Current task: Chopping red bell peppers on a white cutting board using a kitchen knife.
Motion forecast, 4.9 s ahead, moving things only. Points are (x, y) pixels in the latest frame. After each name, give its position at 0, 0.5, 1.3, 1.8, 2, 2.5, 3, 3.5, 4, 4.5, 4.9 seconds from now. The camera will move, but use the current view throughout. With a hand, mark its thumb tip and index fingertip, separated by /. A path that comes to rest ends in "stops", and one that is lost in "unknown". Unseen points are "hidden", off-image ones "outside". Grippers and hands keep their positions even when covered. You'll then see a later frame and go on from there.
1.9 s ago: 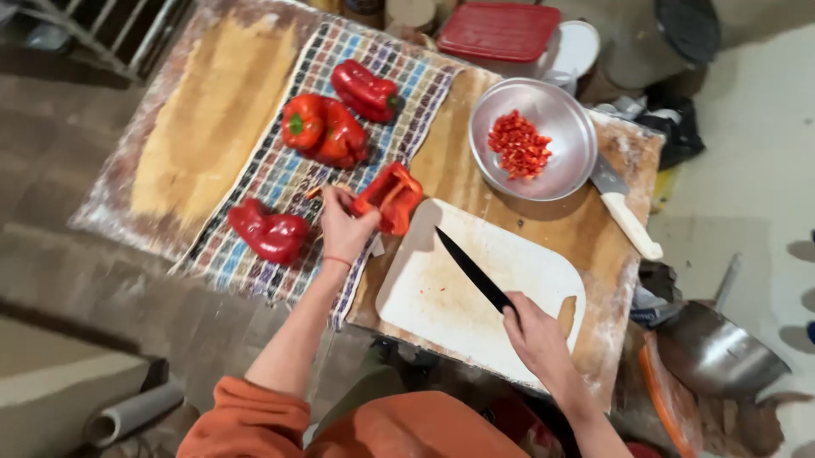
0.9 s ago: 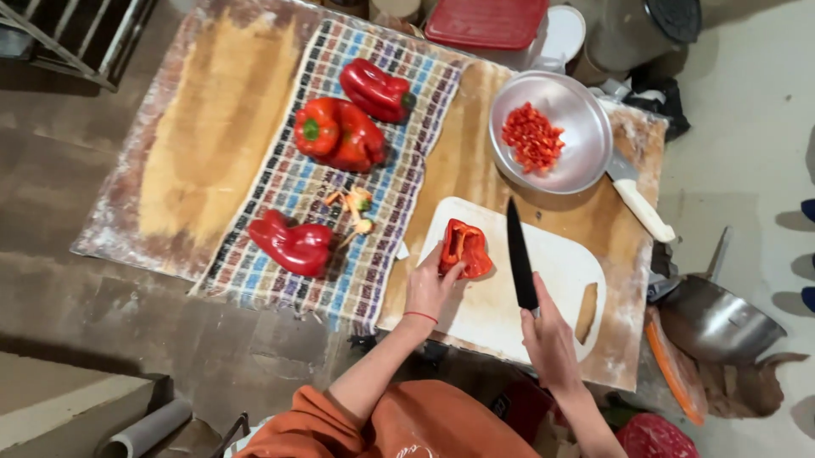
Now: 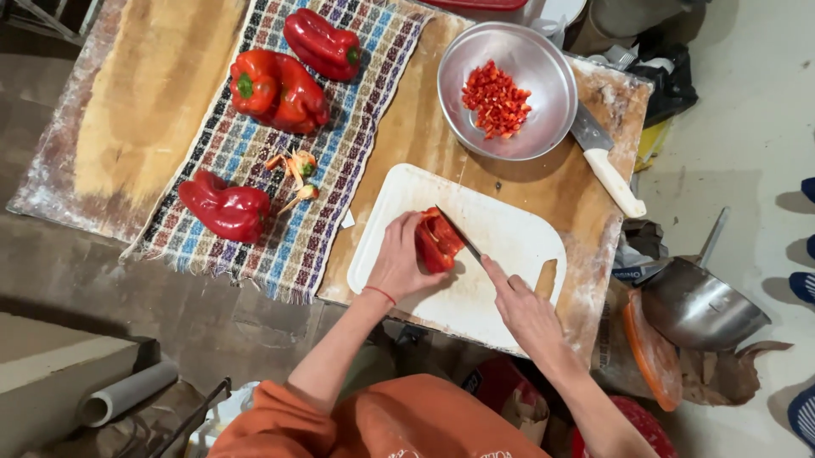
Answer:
black-bladed kitchen knife: (475, 253) (469, 260) (480, 264) (467, 255) (455, 243) (473, 260) (447, 238) (460, 255) (446, 240) (461, 258) (445, 238)
left hand: (447, 279)/(418, 212) (450, 279)/(422, 223) (444, 288)/(408, 231) (448, 280)/(421, 224) (448, 280)/(422, 224) (449, 282)/(419, 225) (447, 282)/(420, 227) (449, 283)/(416, 228) (446, 285)/(416, 228) (446, 284)/(406, 224) (444, 286)/(409, 225)
right hand: (503, 295)/(490, 254) (501, 302)/(482, 262) (519, 309)/(497, 271) (495, 296)/(478, 258) (486, 286)/(468, 248) (507, 303)/(488, 266) (470, 276)/(455, 239) (493, 298)/(475, 261) (468, 278)/(455, 240) (491, 298)/(476, 262) (467, 279)/(454, 242)

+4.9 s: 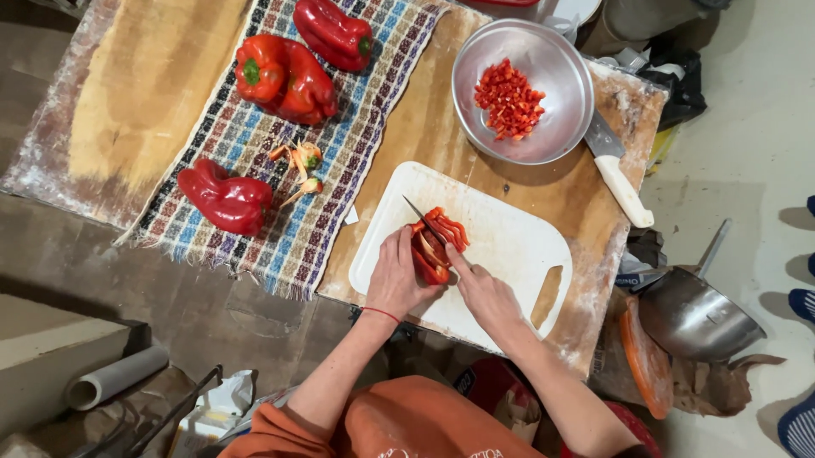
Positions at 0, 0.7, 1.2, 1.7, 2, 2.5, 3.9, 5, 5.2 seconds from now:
black-bladed kitchen knife: (443, 240) (448, 258) (465, 279) (446, 255) (445, 253) (447, 266) (435, 251) (431, 252) (439, 267)
right hand: (464, 282)/(452, 245) (470, 297)/(460, 259) (495, 327)/(483, 287) (465, 295)/(455, 258) (464, 292)/(455, 253) (470, 306)/(459, 269) (457, 292)/(446, 254) (452, 294)/(441, 256) (462, 309)/(449, 269)

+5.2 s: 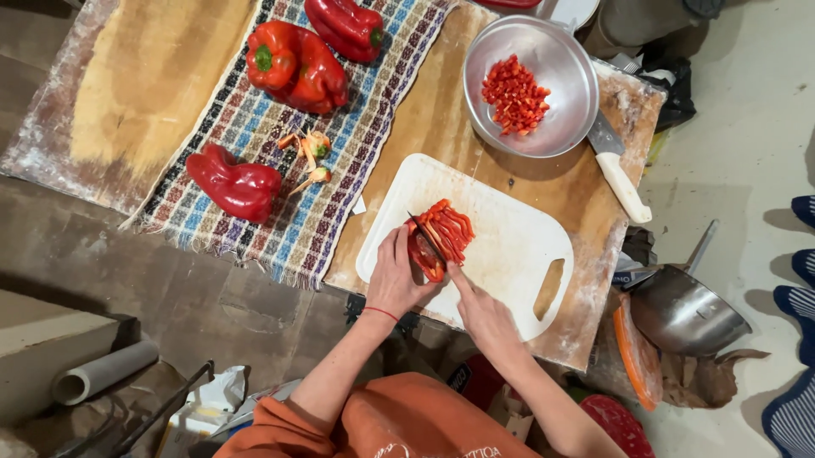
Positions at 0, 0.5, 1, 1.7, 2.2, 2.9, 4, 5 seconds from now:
black-bladed kitchen knife: (444, 260) (455, 271) (445, 250) (446, 259) (464, 275) (441, 255) stops
left hand: (439, 280)/(405, 223) (437, 284)/(402, 228) (439, 295)/(401, 231) (438, 288)/(400, 231) (441, 290)/(398, 232) (429, 292)/(421, 259) (425, 293)/(419, 262) (419, 293)/(414, 262)
right hand: (465, 302)/(454, 261) (477, 318)/(469, 277) (466, 290)/(458, 250) (472, 303)/(456, 260) (499, 334)/(483, 289) (463, 295)/(449, 255) (466, 301)/(453, 258) (457, 295)/(443, 253)

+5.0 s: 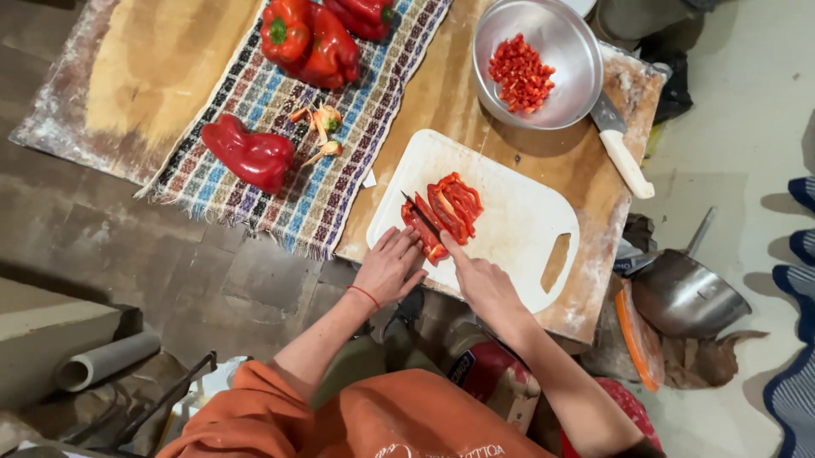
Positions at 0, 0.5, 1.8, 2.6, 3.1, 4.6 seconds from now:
black-bladed kitchen knife: (439, 233) (463, 270) (461, 276) (439, 255) (446, 266) (489, 258)
left hand: (423, 272)/(418, 242) (420, 272)/(417, 239) (415, 273)/(415, 241) (413, 270)/(414, 241) (410, 268)/(414, 241) (427, 191)/(424, 166)
right hand: (461, 271)/(447, 231) (503, 328)/(489, 286) (498, 337)/(489, 292) (464, 298)/(450, 256) (473, 321)/(463, 274) (506, 307)/(507, 268)

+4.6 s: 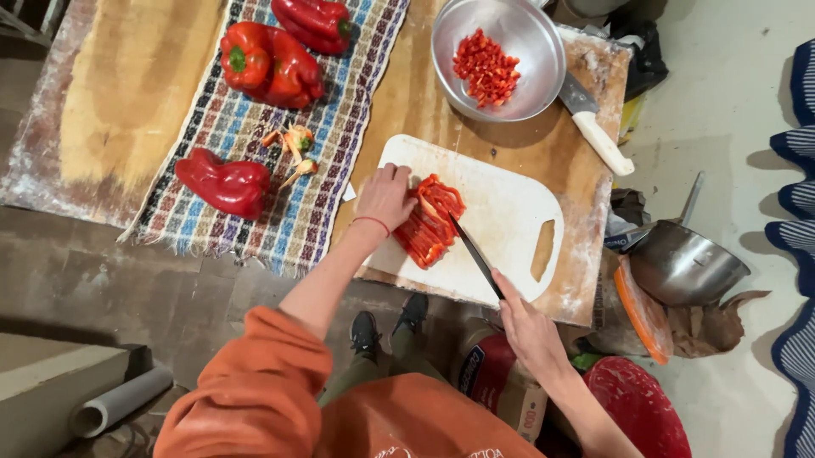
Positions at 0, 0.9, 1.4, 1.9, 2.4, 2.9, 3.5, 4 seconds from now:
black-bladed kitchen knife: (480, 260) (468, 208) (485, 201) (486, 174) (433, 155) (377, 162) (350, 163) (334, 164)
red pepper strip with white pith: (430, 209) (439, 200) (444, 195) (447, 204) (399, 194) (352, 186) (331, 183) (319, 184)
left hand: (413, 198)/(407, 174) (422, 209)/(424, 190) (451, 207)/(449, 192) (430, 209)/(419, 201) (373, 204)/(371, 199) (326, 192)/(319, 180) (305, 185)/(303, 176) (298, 189)/(292, 182)
right hand: (502, 306)/(499, 268) (474, 231)/(478, 230) (483, 226)/(495, 222) (457, 202)/(487, 203) (406, 191)/(430, 185) (362, 187)/(377, 176) (337, 185)/(360, 186) (322, 185)/(345, 192)

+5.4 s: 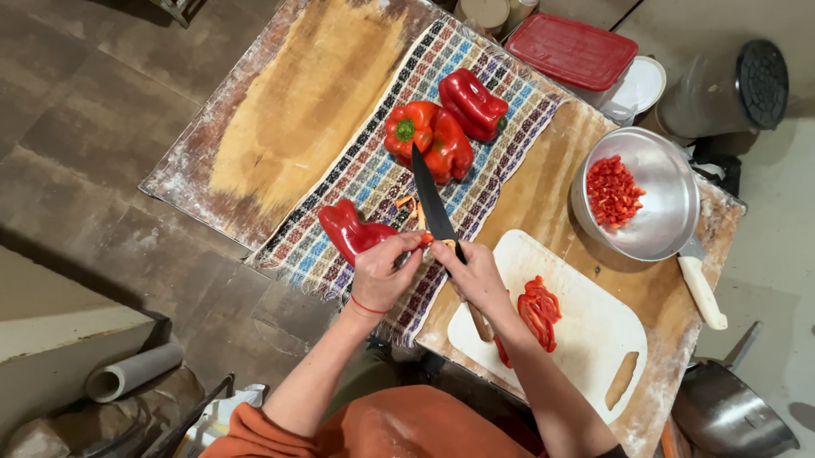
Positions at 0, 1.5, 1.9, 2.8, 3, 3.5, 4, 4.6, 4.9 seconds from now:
black-bladed kitchen knife: (441, 226) (427, 191) (490, 209) (597, 354) (595, 350) (598, 355) (561, 340) (567, 348) (576, 338)
red pepper strip with white pith: (428, 239) (371, 239) (439, 259) hidden hidden hidden hidden hidden hidden
left hand: (420, 248)/(415, 244) (368, 235)/(355, 236) (428, 260)/(420, 249) (507, 358)/(548, 293) (466, 351)/(554, 326) (517, 337)/(540, 298) (528, 354)/(540, 289) (530, 346)/(542, 296) (541, 340)/(544, 289)
right hand: (437, 246)/(441, 267) (420, 210)/(440, 216) (494, 233)/(500, 226) (602, 380)/(610, 367) (600, 379)/(606, 367) (600, 387)/(607, 368) (553, 385)/(567, 356) (565, 382)/(579, 355) (571, 372)/(589, 343)

